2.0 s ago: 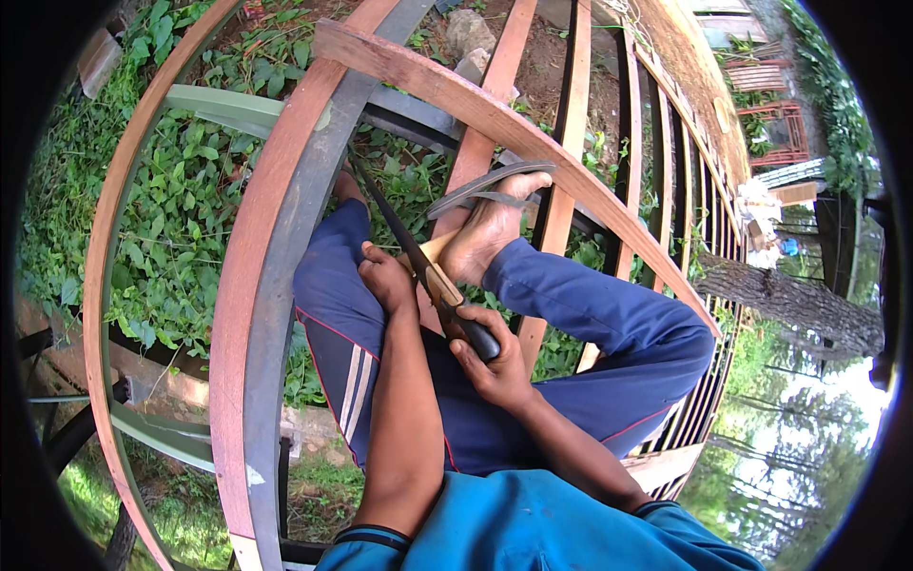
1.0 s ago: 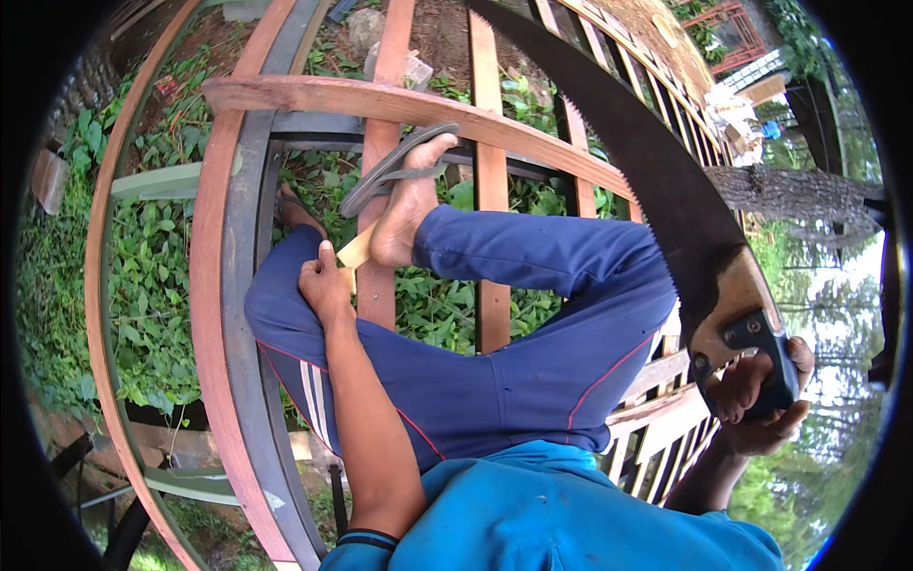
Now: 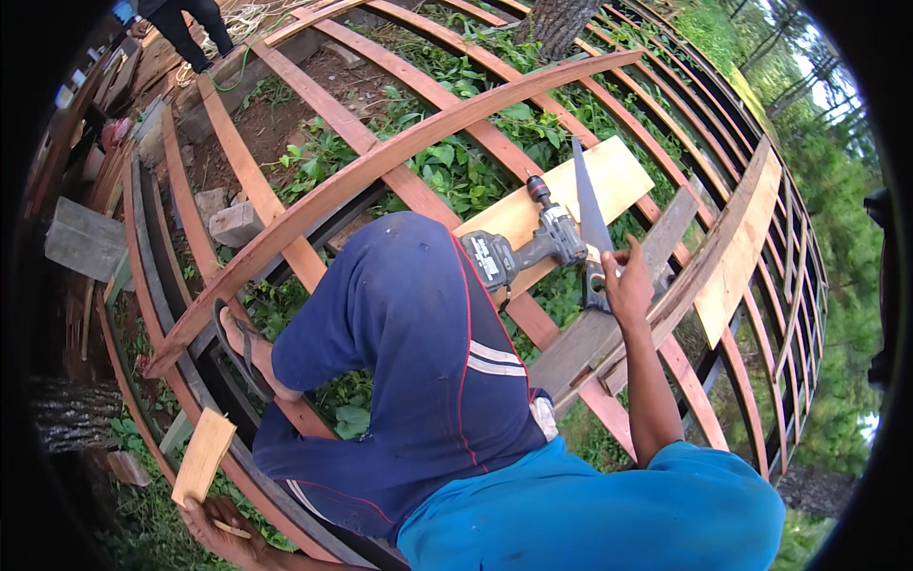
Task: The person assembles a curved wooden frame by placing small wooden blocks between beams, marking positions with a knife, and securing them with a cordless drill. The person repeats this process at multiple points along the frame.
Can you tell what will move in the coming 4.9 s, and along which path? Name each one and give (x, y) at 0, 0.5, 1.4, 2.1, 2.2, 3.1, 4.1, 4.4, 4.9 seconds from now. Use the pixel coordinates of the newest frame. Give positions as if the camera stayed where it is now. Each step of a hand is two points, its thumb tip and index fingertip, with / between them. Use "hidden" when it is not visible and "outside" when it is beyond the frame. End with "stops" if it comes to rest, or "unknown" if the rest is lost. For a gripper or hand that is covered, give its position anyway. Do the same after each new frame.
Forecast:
hand saw with black handle: (593, 233) (569, 181) stops
short pale wooden slat: (204, 457) (425, 359) hidden hidden hidden hidden hidden hidden hidden
small pale wooden block: (231, 530) (394, 472) (314, 446) (198, 387) (200, 387) (202, 397) stops
long reddish wooden plank: (357, 174) (357, 174) (357, 174) (357, 174) (357, 174) (357, 174) (357, 174) (314, 212) (382, 152)
left hand: (180, 499)/(189, 490) (366, 442)/(373, 413) (305, 443)/(298, 426) (229, 426)/(210, 445) (231, 419)/(207, 439) (225, 419)/(214, 435) (203, 421)/(220, 436) (259, 419)/(240, 430) (253, 433)/(252, 426)
right hand: (604, 253)/(629, 238) (438, 374)/(407, 312) (383, 304)/(362, 274) (203, 381)/(203, 377) (207, 385)/(208, 378) (217, 408)/(205, 388) (212, 399)/(205, 370) (238, 279)/(218, 248) (351, 199)/(341, 185)

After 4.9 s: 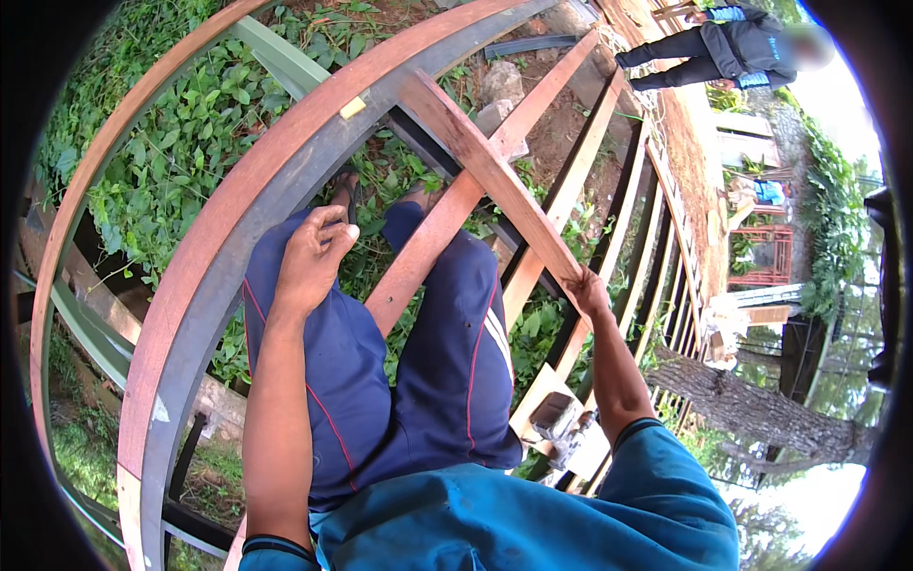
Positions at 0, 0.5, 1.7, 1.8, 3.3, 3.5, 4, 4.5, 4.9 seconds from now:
long reddish wooden plank: (571, 274) (583, 301) (555, 261) (553, 260) (585, 304) (569, 282) (548, 286) (514, 234) (527, 241)
left hand: (355, 229)/(341, 210) (370, 209)/(360, 200) (356, 206)/(347, 202) (353, 204)/(346, 202) (319, 202)/(311, 189) (314, 260)/(301, 238) (328, 229)/(309, 213) (337, 218)/(319, 202) (340, 212)/(320, 201)
right hand: (564, 282)/(572, 269) (582, 316)/(590, 302) (553, 276)/(563, 260) (553, 278)/(564, 261) (581, 343)/(605, 328) (543, 265)/(557, 249) (558, 301)/(568, 294) (519, 255)/(533, 246) (520, 252)/(536, 244)

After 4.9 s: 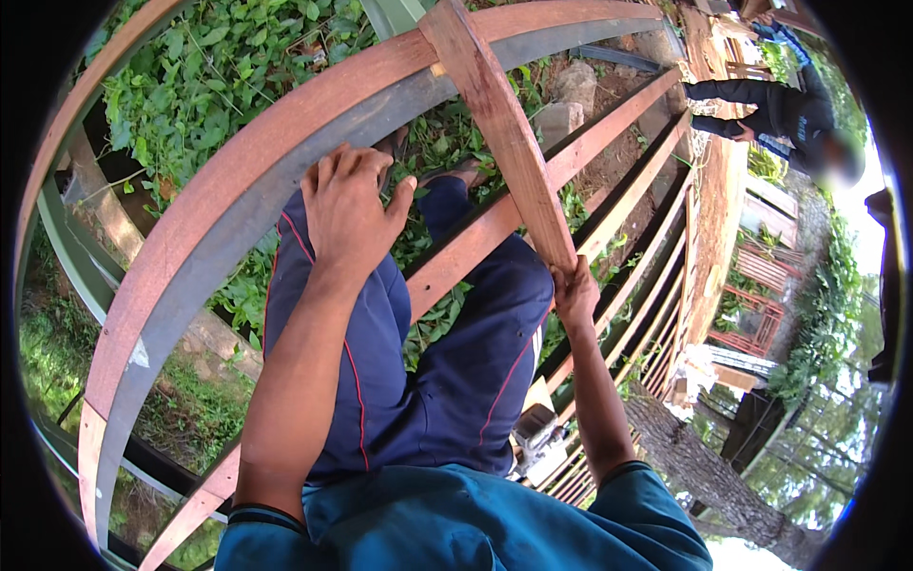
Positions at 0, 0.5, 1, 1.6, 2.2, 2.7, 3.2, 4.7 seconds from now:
small pale wooden block: (438, 70) (438, 70) (438, 70) (438, 70) (438, 70) (438, 70) (438, 66) (475, 67)
long reddish wooden plank: (556, 250) (561, 258) (583, 313) (574, 246) (608, 254) (552, 241) stops
left hand: (405, 181)/(385, 161) (394, 183)/(375, 164) (413, 182)/(394, 161) (406, 176)/(385, 157) (386, 171)/(369, 151) (326, 97)/(291, 42) (345, 119)/(295, 93) (356, 111)/(296, 88)
right hand: (556, 267)/(573, 263) (559, 276)/(574, 272) (581, 329)/(596, 322) (574, 261)/(591, 259) (596, 259)/(629, 245) (555, 317)/(572, 302) (414, 80)/(443, 62) (417, 81)/(449, 75)

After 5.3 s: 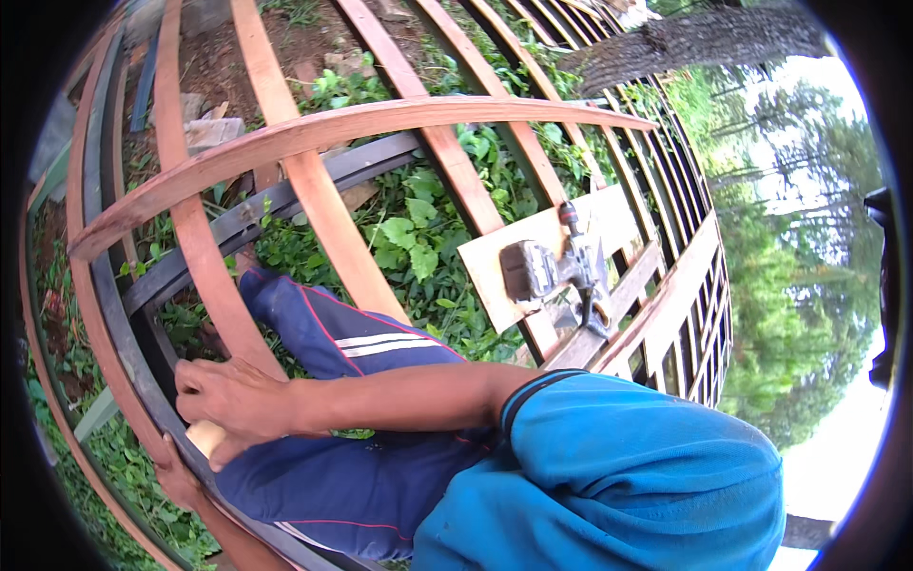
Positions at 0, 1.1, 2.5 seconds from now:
small pale wooden block: (205, 437) (657, 251) (657, 251)
left hand: (170, 437)/(157, 462) (218, 434)/(188, 437) (228, 426)/(195, 429)
right hand: (229, 460)/(205, 411) (555, 210)/(556, 204) (569, 236)/(572, 219)

